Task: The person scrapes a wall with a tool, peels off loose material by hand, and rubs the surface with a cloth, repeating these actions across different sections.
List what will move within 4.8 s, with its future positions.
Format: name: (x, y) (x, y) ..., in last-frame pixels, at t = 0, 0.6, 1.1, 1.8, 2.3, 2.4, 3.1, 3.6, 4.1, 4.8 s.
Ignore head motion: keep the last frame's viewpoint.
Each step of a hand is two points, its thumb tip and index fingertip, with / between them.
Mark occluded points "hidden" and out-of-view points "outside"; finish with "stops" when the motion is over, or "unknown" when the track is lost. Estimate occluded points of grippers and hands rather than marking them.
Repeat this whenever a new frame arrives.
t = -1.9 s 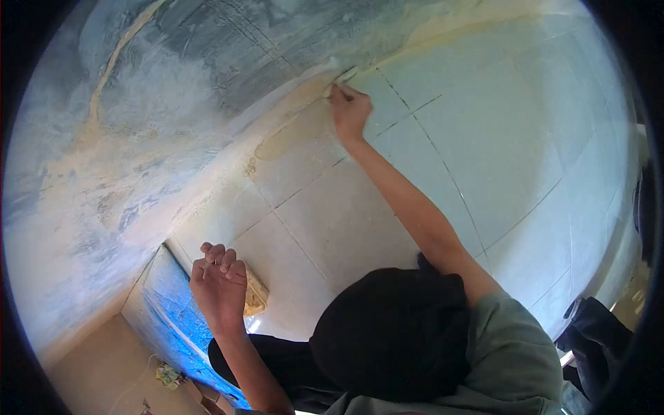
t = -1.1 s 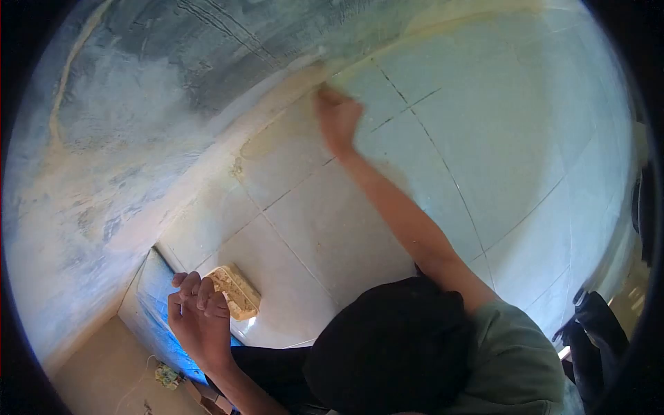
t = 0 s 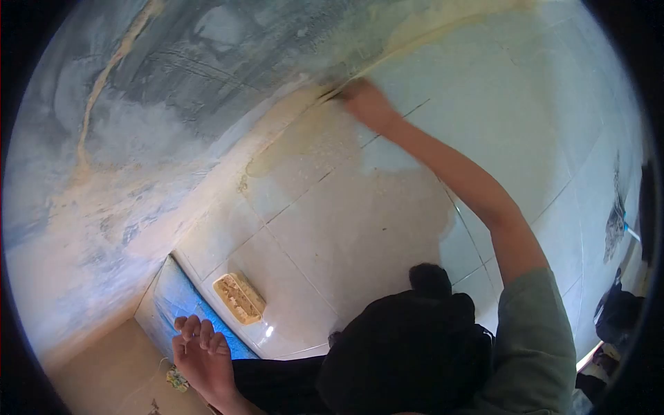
folded beige sandpaper sheet: (333, 91) outside hidden hidden hidden hidden hidden hidden hidden hidden
left hand: (178, 335)/(175, 327) (240, 295)/(244, 291) (215, 317)/(216, 309) (201, 330)/(200, 320) (189, 284)/(190, 273) (188, 269)/(189, 258) (177, 268)/(179, 260) (178, 289)/(176, 280) (175, 305)/(172, 297) (178, 301)/(178, 291)
right hand: (351, 109)/(344, 103) outside unknown

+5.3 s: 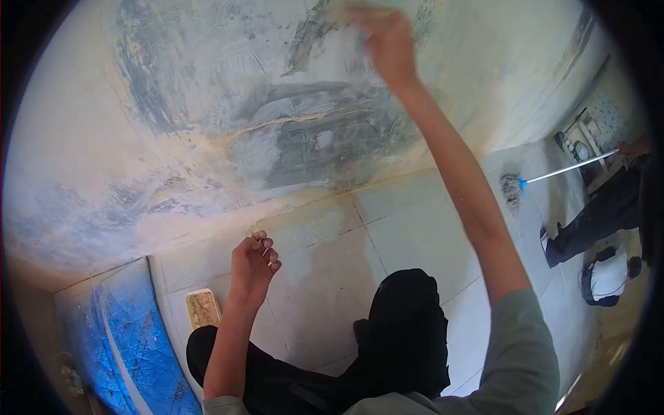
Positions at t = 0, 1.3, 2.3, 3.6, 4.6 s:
folded beige sandpaper sheet: (351, 12) (383, 187) (315, 208) (240, 52) outside
left hand: (261, 242)/(263, 236) (237, 269)/(240, 267) (240, 251)/(244, 251) (246, 209)/(257, 205) (228, 218)/(239, 214)
right hand: (373, 37)/(347, 12) (385, 199)/(382, 189) (322, 211)/(319, 207) (258, 64)/(251, 60) outside

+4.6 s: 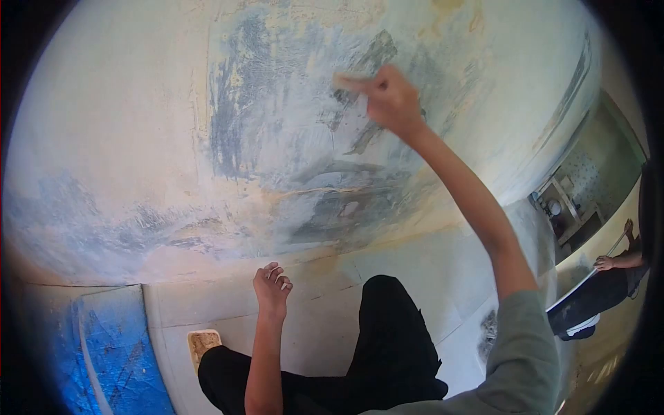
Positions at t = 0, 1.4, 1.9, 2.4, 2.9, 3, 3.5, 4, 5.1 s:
folded beige sandpaper sheet: (348, 82) (373, 59) (392, 32) (334, 144) (293, 254) (289, 256) (292, 255) (293, 255) (307, 57)
left hand: (264, 268)/(274, 265) (272, 269)/(276, 266) (269, 272)/(274, 268) (272, 268)/(279, 264) (291, 258)/(287, 250) (290, 257)/(287, 254) (290, 258)/(289, 249) (291, 258)/(285, 257) (308, 115)/(320, 67)
right hand: (371, 88)/(354, 86) (386, 77)/(367, 62) (405, 56)/(396, 31) (344, 160)/(335, 148) (300, 246)/(291, 251) (298, 247)/(289, 252) (302, 252)/(295, 246) (301, 252)/(294, 248) (309, 230)/(301, 232)

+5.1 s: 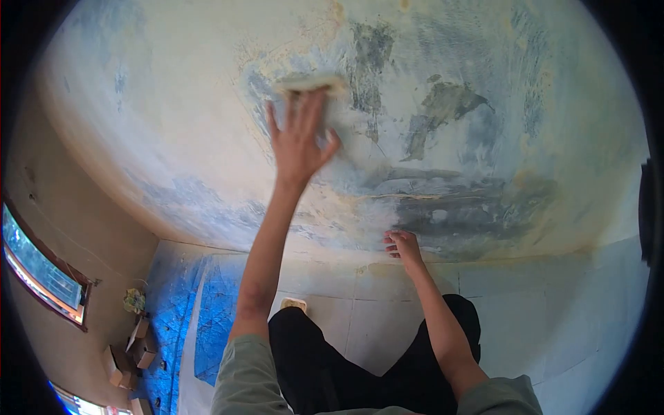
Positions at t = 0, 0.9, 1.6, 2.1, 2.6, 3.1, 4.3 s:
folded beige sandpaper sheet: (310, 83) (283, 68) (294, 77) (279, 71) (269, 69) (259, 67) (332, 92)
left hand: (337, 131)/(322, 88) (327, 111)/(298, 68) (326, 115)/(296, 74) (327, 103)/(285, 73) (321, 109)/(277, 74) (310, 102)/(265, 70) (360, 138)/(337, 97)
right hand: (392, 233)/(385, 234) (380, 238)/(375, 239) stops

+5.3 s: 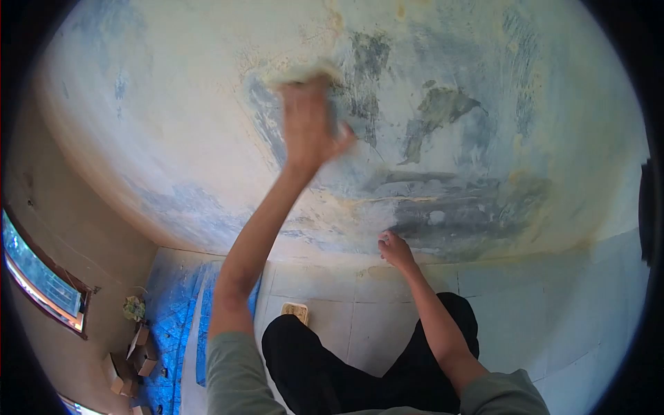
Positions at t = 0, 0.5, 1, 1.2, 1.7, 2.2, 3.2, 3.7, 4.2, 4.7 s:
folded beige sandpaper sheet: (305, 75) (260, 67) (238, 60) (276, 75) (294, 106) (236, 106) (257, 110) (213, 90) (254, 99) (296, 132)
left hand: (342, 117)/(316, 75) (308, 94)/(270, 69) (283, 89)/(241, 63) (289, 108)/(261, 76) (324, 154)/(308, 110) (288, 120)/(245, 107) (273, 126)/(264, 108) (223, 99)/(218, 89) (260, 117)/(261, 98) (295, 151)/(301, 138)

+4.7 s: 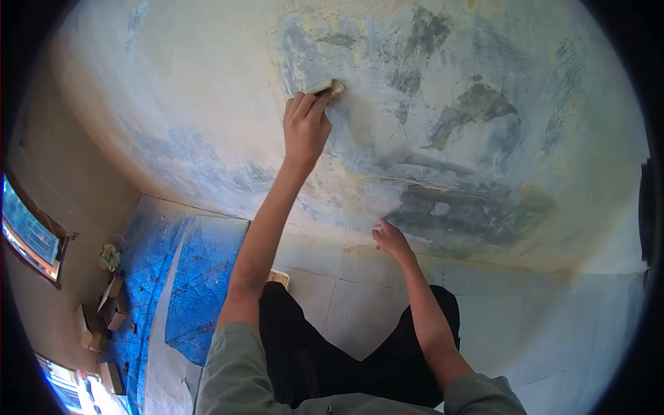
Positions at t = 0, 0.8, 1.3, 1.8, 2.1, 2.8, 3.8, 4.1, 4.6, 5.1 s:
folded beige sandpaper sheet: (325, 89) (359, 238) (369, 228) (343, 231) (336, 225) (289, 59) (276, 99) (268, 67) (264, 61) (252, 53)
left hand: (319, 110)/(329, 97) (359, 243)/(359, 239) (363, 237)/(364, 226) (341, 234)/(343, 235) (333, 228)/(336, 231) (323, 220)/(343, 217) (323, 221)/(342, 220) (316, 223)/(334, 222) stops
right hand: (371, 233)/(373, 228) (356, 225)/(364, 219) (371, 224)/(375, 225) (345, 229)/(350, 218) (339, 245)/(336, 228) (308, 72)/(297, 65) (283, 76)/(282, 75) (283, 61)/(281, 62) (286, 48)/(287, 48) (268, 51)/(269, 54)

